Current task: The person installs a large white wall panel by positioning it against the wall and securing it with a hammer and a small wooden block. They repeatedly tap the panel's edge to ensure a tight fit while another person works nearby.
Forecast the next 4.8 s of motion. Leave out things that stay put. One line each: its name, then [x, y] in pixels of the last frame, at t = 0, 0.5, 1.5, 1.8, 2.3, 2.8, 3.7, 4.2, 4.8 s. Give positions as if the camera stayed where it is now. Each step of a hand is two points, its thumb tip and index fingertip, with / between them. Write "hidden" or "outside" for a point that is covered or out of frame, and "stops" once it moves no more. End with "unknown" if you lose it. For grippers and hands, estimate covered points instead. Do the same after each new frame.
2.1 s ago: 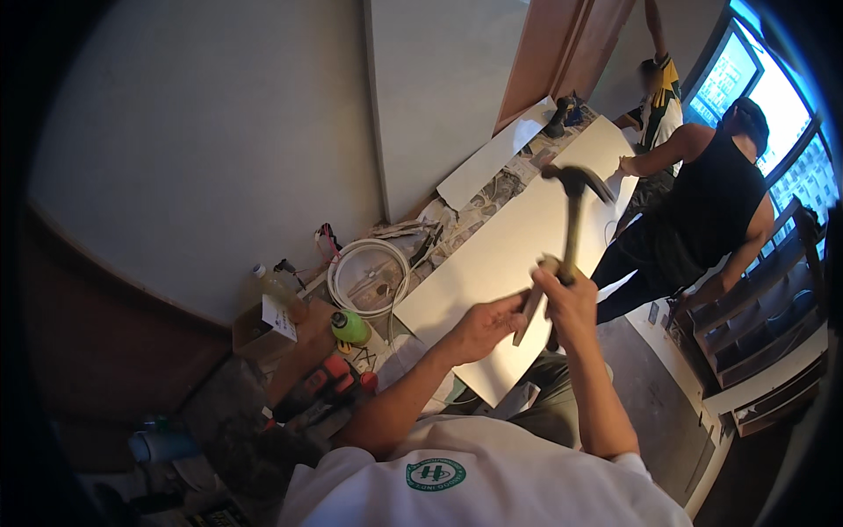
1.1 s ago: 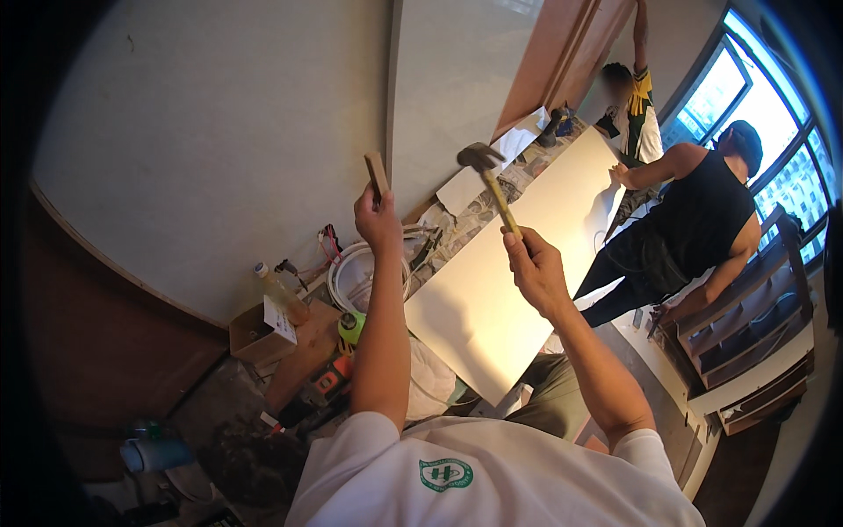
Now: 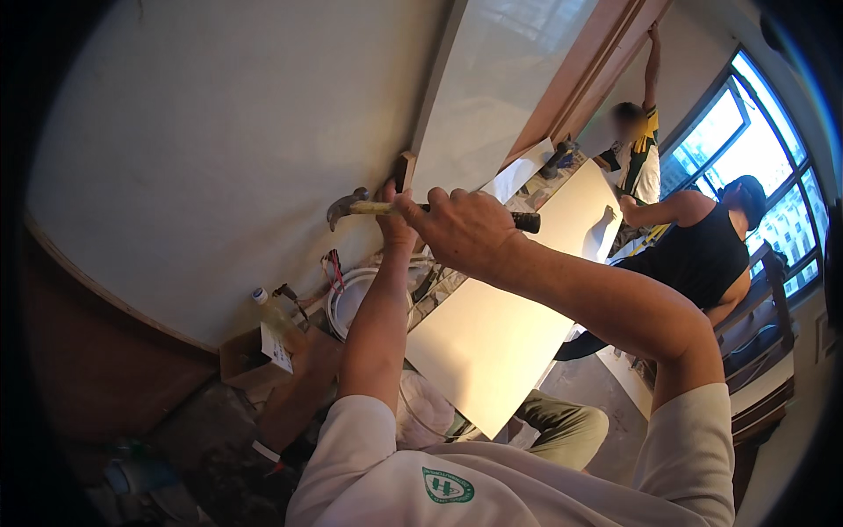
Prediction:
claw hammer with yellow handle: [419, 209] [406, 199] [433, 195] [460, 211] [432, 187] [414, 186] [484, 217] [457, 175] [405, 158]
small wooden block: [404, 174] [406, 174] [407, 171] [410, 163] [414, 152] [415, 151] [418, 137] [418, 128] [415, 123]
left hand: [410, 194]/[395, 183] [406, 196]/[397, 185] [406, 193]/[395, 181] [413, 183]/[399, 170] [417, 173]/[400, 159] [417, 175]/[405, 162] [420, 157]/[403, 143] [425, 150]/[404, 136] [424, 152]/[409, 138]
right hand: [435, 229]/[406, 194] [421, 218]/[398, 188] [448, 215]/[429, 182] [491, 233]/[468, 196] [463, 208]/[440, 175] [435, 207]/[414, 172] [509, 242]/[498, 206] [487, 198]/[472, 163] [435, 175]/[419, 140]

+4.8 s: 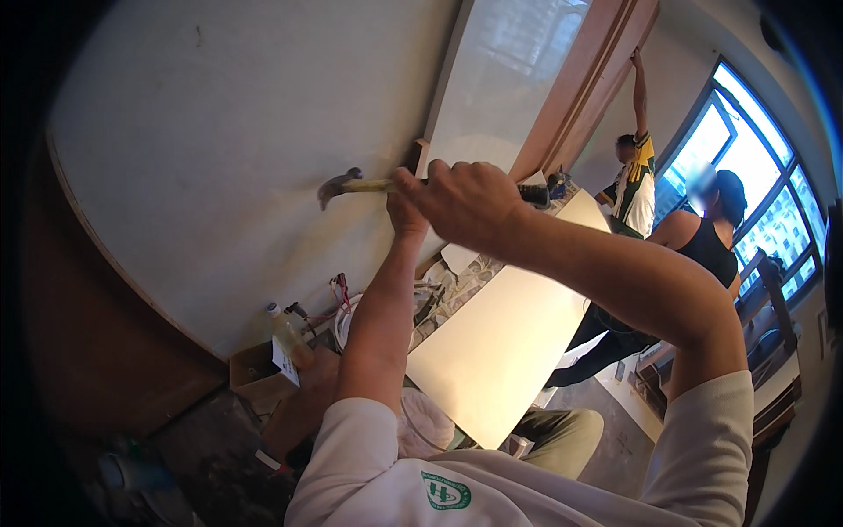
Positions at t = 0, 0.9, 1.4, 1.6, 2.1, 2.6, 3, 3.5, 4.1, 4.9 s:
claw hammer with yellow handle: [411, 186] [469, 193] [431, 162] [446, 137] [430, 152] [505, 195] [527, 177] [475, 111] [466, 114] [571, 167]
small wooden block: [419, 159] [430, 142] [435, 133] [433, 130] [432, 129] [434, 126] [440, 116] [435, 117] [441, 108] [440, 93]
left hand: [427, 185]/[414, 173] [430, 163]/[414, 150] [437, 161]/[423, 147] [433, 156]/[420, 142] [436, 160]/[424, 147] [436, 146]/[420, 133] [442, 136]/[429, 122] [440, 136]/[427, 124] [442, 137]/[430, 121] [443, 115]/[428, 104]
right hand: [436, 199]/[423, 171] [486, 212]/[485, 187] [467, 177]/[448, 148] [473, 157]/[461, 126] [462, 169]/[448, 141] [521, 221]/[523, 192] [540, 199]/[542, 175] [484, 133]/[473, 105] [482, 134]/[480, 114] [591, 197]/[593, 178]

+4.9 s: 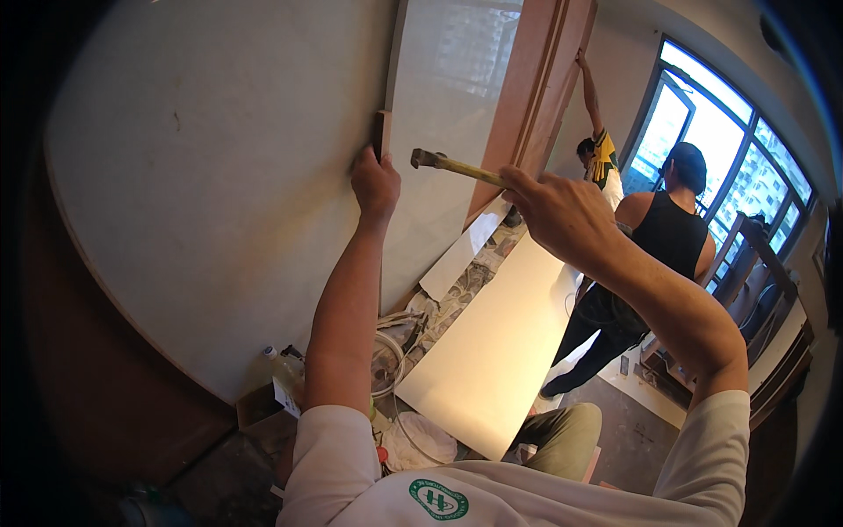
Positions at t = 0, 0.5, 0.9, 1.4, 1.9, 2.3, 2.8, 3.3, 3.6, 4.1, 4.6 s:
claw hammer with yellow handle: [495, 179] [378, 131] [402, 116] [545, 95] [533, 104] [432, 75] [406, 81] [366, 96] [442, 59] [565, 55] [431, 33]
small wooden block: [382, 137] [381, 145] [385, 138] [383, 132] [382, 113] [384, 113] [386, 116] [382, 124] [382, 114] [380, 89] [383, 86]
left hand: [388, 156]/[373, 149] [390, 155]/[378, 147] [393, 157]/[381, 147] [389, 150]/[374, 144] [389, 132]/[375, 128] [390, 133]/[376, 125] [393, 131]/[379, 125] [391, 132]/[379, 129] [389, 132]/[375, 129] [387, 106]/[372, 104] [389, 107]/[377, 107]
right hand: [519, 201]/[518, 184] [409, 142]/[398, 123] [419, 124]/[402, 113] [560, 112]/[560, 101] [547, 121]/[544, 107] [456, 89]/[452, 78] [426, 78]/[421, 67] [406, 99]/[402, 90] [474, 76]/[467, 67] [578, 69]/[572, 58] [461, 42]/[464, 33]

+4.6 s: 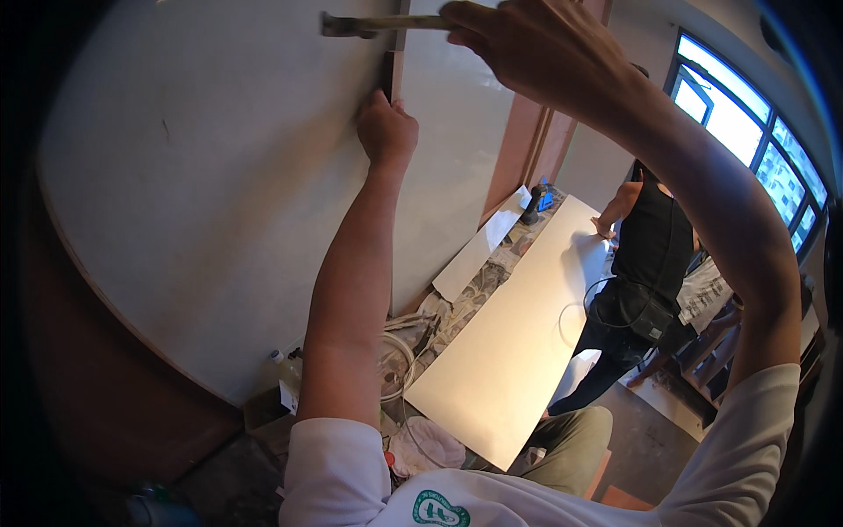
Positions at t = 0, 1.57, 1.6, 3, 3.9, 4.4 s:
claw hammer with yellow handle: [440, 22] hidden hidden [359, 16] hidden hidden
small wooden block: [393, 80] [393, 50] [393, 48] [387, 53] [391, 18] outside
left hand: [400, 102]/[387, 102] [399, 66]/[384, 71] [399, 64]/[384, 69] [394, 66]/[381, 71] [404, 34]/[391, 40] [416, 12]/[398, 20]
right hand: [474, 31]/[477, 22] outside outside [418, 21]/[424, 14] outside outside

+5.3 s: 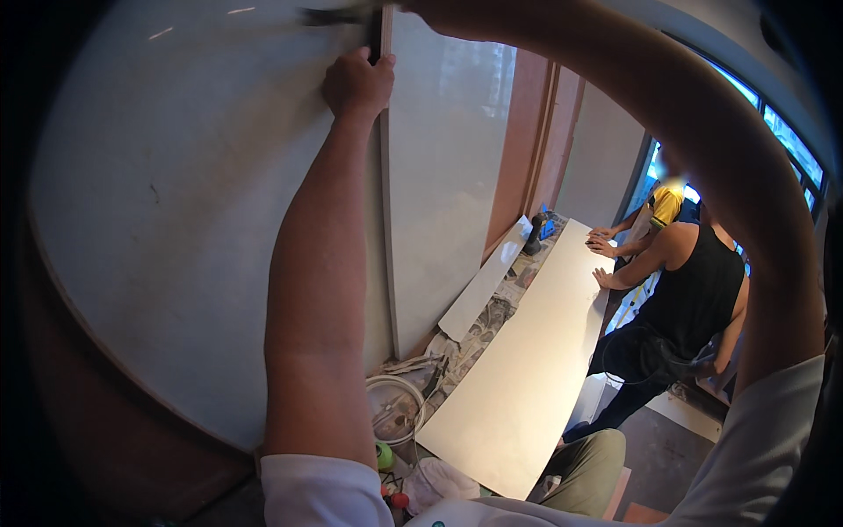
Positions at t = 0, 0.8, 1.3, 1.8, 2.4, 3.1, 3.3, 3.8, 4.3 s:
claw hammer with yellow handle: [375, 11] hidden hidden hidden hidden outside outside outside [651, 368]
small wooden block: [381, 38] [375, 5] outside outside outside [386, 3] [379, 3] outside [354, 2]
left hand: [392, 58]/[371, 59] [388, 22]/[370, 33] [398, 13]/[379, 20] [404, 18]/[386, 27] [395, 21]/[376, 30] [395, 21]/[376, 28] [394, 20]/[377, 27] [402, 19]/[382, 24] [378, 14]/[362, 27]
right hand: outside/[433, 0] outside outside outside outside outside outside outside [646, 382]/[650, 376]

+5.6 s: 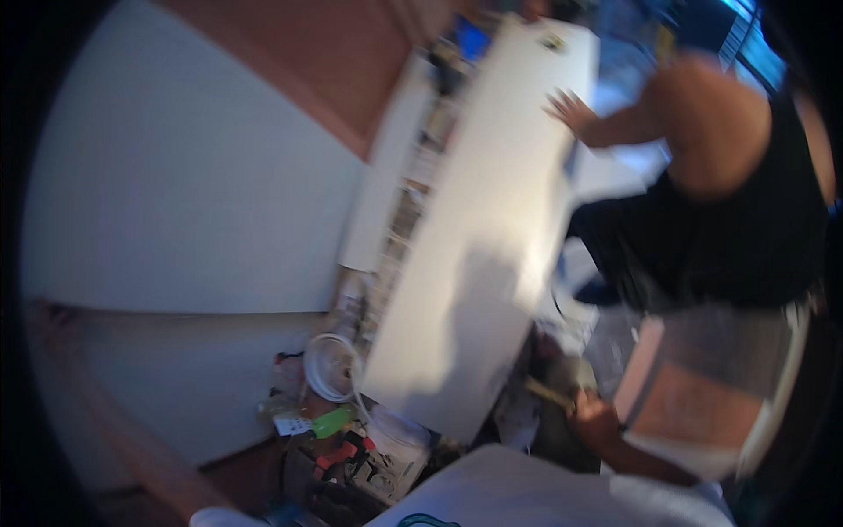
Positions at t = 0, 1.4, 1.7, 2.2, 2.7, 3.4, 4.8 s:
claw hammer with yellow handle: [560, 399] [615, 382] [650, 285] hidden hidden hidden hidden
left hand: [39, 312]/[42, 301] [47, 269]/[57, 278] unknown
right hand: [568, 411]/[576, 398] [628, 399]/[644, 371] [664, 326]/[676, 313] unknown

